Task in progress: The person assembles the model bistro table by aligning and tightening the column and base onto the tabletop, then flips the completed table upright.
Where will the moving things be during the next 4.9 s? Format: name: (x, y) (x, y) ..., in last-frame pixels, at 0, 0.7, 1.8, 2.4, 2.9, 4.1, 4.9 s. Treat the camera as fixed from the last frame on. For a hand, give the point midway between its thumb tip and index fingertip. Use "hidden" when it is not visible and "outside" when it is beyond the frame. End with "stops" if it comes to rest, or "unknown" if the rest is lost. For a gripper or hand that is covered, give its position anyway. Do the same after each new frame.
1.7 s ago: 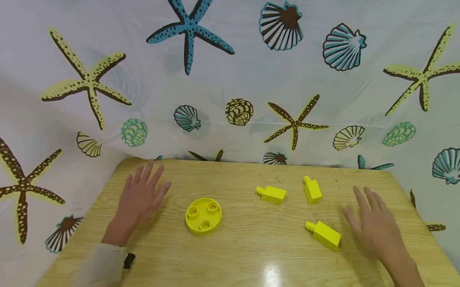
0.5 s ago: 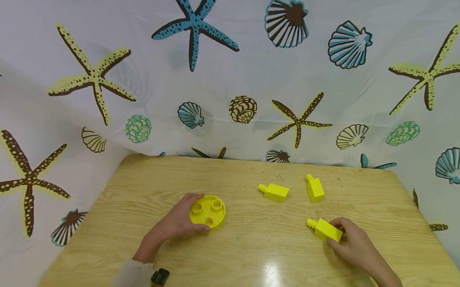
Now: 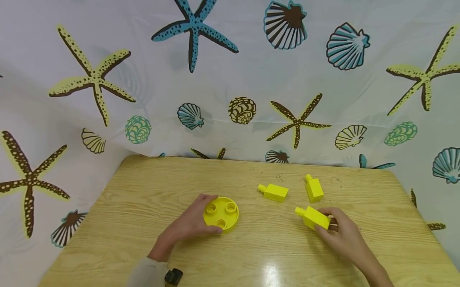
round yellow top with three sockets: (221, 214) (232, 219) (238, 222) stops
yellow square leg with threaded tip: (315, 218) (281, 206) (257, 205) (255, 207) (253, 209) stops
left hand: (210, 205) (218, 208) (224, 210) stops
right hand: (295, 211) (268, 197) (245, 195) (243, 197) (238, 198) (243, 198) (239, 196)

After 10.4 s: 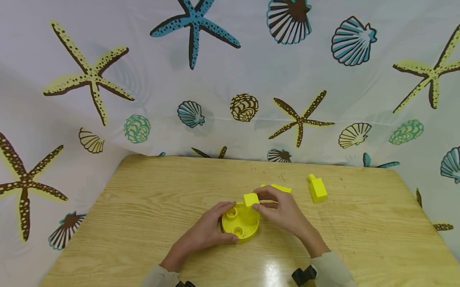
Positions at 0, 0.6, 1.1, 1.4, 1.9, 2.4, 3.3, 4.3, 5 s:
round yellow top with three sockets: (240, 222) (240, 222) (240, 222) (240, 222) (240, 222) (240, 222) (243, 222) (244, 217) (240, 209)
yellow square leg with threaded tip: (251, 205) (255, 207) (255, 208) (256, 209) (255, 209) (256, 209) (258, 208) (255, 213) (243, 216)
right hand: (239, 194) (242, 198) (242, 199) (242, 200) (241, 201) (253, 190) (265, 188) (269, 181) (268, 182)

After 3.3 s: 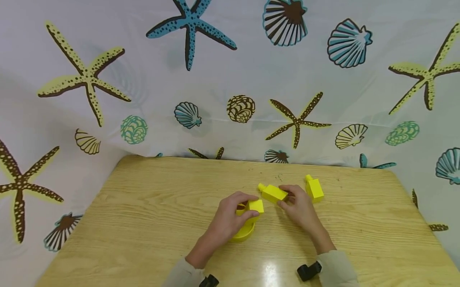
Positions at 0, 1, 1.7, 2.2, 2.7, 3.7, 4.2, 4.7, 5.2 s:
round yellow top with three sockets: (239, 223) (240, 218) (237, 210) (242, 210) (245, 209) stops
yellow square leg with threaded tip: (254, 209) (252, 214) (240, 217) (236, 216) (233, 208) stops
yellow square leg with threaded tip: (273, 194) (276, 190) (278, 187) (276, 190) (269, 198) (267, 203) (264, 207) (262, 209) (260, 210)
left hand: (244, 199) (244, 207) (229, 207) (228, 207) (221, 199) stops
right hand: (262, 189) (266, 182) (265, 183) (264, 183) (257, 188) (252, 193) (249, 197) stops

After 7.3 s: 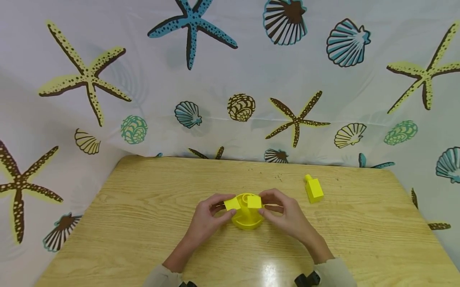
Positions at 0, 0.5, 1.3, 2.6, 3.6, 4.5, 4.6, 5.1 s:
yellow square leg with threaded tip: (254, 206) (255, 204) (259, 203) (262, 208) stops
left hand: (223, 198) (223, 198) (223, 197) (225, 196) (224, 197) (239, 196) (245, 198) (254, 199)
right hand: (244, 197) (241, 194) (247, 193) (248, 199) (247, 201) (269, 186) (275, 183) (295, 180)

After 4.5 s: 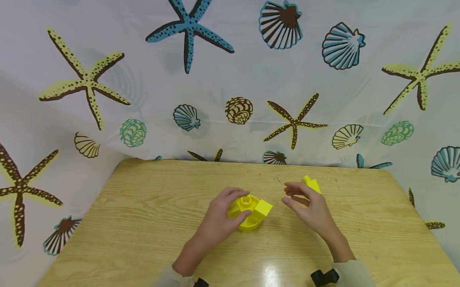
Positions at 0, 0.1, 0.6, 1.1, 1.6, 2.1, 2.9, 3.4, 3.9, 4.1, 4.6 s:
round yellow top with three sockets: (247, 214) (249, 215) (247, 213) (248, 211) (253, 206) (252, 207) (252, 208) stops
yellow square leg with threaded tip: (234, 210) (234, 209) (232, 206) (232, 204) (238, 191) (238, 189) (249, 186) (249, 186) (252, 188) stops
yellow square leg with threaded tip: (261, 211) (261, 211) (262, 211) (261, 211) (255, 212) (249, 212) (239, 205) stops
yellow square leg with threaded tip: (313, 186) (313, 186) (312, 188) (312, 188) (311, 190) (307, 185) (293, 188) (279, 195) (270, 203) stops
left hand: (237, 198) (243, 200) (253, 201) (251, 202) (247, 204) (240, 204) (229, 195) stops
right hand: (267, 188) (273, 185) (293, 182) (295, 187) (294, 188) (292, 184) (283, 180) (268, 188) (258, 193) (256, 194) (254, 196)

